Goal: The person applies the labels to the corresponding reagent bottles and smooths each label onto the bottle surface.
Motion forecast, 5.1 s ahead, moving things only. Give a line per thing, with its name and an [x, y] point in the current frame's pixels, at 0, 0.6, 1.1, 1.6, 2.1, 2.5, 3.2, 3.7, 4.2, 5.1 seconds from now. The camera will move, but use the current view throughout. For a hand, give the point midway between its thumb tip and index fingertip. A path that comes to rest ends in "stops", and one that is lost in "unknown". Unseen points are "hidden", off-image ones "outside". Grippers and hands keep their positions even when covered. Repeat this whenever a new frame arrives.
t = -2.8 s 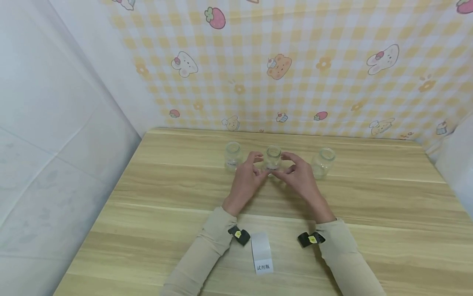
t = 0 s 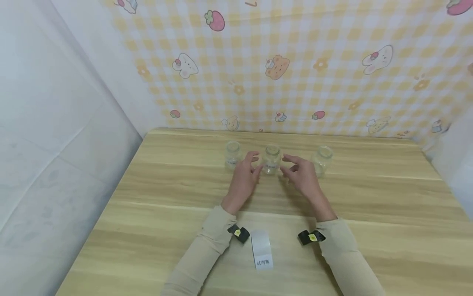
white label backing sheet: [262, 249] [262, 249] [263, 247] [265, 243] [274, 198] [288, 199] [296, 199] stops
small white printed label: [263, 262] [263, 262] [265, 262] [263, 257] [274, 215] [285, 221] [289, 216] [288, 215] [289, 213] [289, 211]
left hand: [258, 160] [254, 196] [257, 225] [263, 218] [263, 193] [277, 202] [279, 214] stops
right hand: [280, 163] [280, 179] [275, 197] [276, 193] [276, 209] [289, 212] [294, 210] [296, 207] [297, 203] [296, 202]

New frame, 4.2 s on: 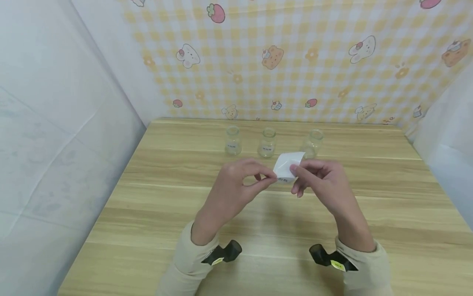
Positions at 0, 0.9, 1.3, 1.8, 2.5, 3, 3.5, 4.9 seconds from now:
white label backing sheet: [287, 167] [288, 169] [285, 171] [284, 172] [281, 170] [258, 217] [257, 232] [264, 233]
left hand: [273, 181] [273, 178] [272, 177] [270, 177] [269, 176] [267, 173] [268, 175] [273, 168]
right hand: [290, 171] [289, 171] [286, 173] [282, 174] [280, 176] [260, 218] [260, 228] [292, 171]

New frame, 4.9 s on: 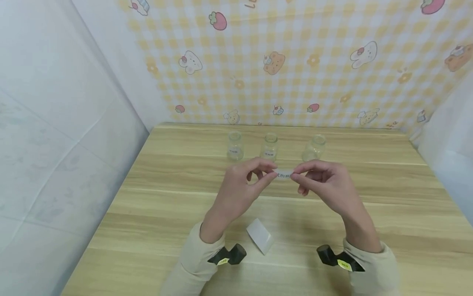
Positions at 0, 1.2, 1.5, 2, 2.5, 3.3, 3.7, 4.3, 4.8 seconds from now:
small white printed label: [283, 175] [290, 168] [293, 168] [315, 154] [325, 146] [319, 157] [318, 159] stops
left hand: [275, 173] [278, 167] [285, 168] [305, 152] [316, 145] [311, 158] [310, 159] stops
right hand: [293, 177] [300, 173] [302, 172] [320, 156] [328, 148] [320, 159] [323, 153] stops

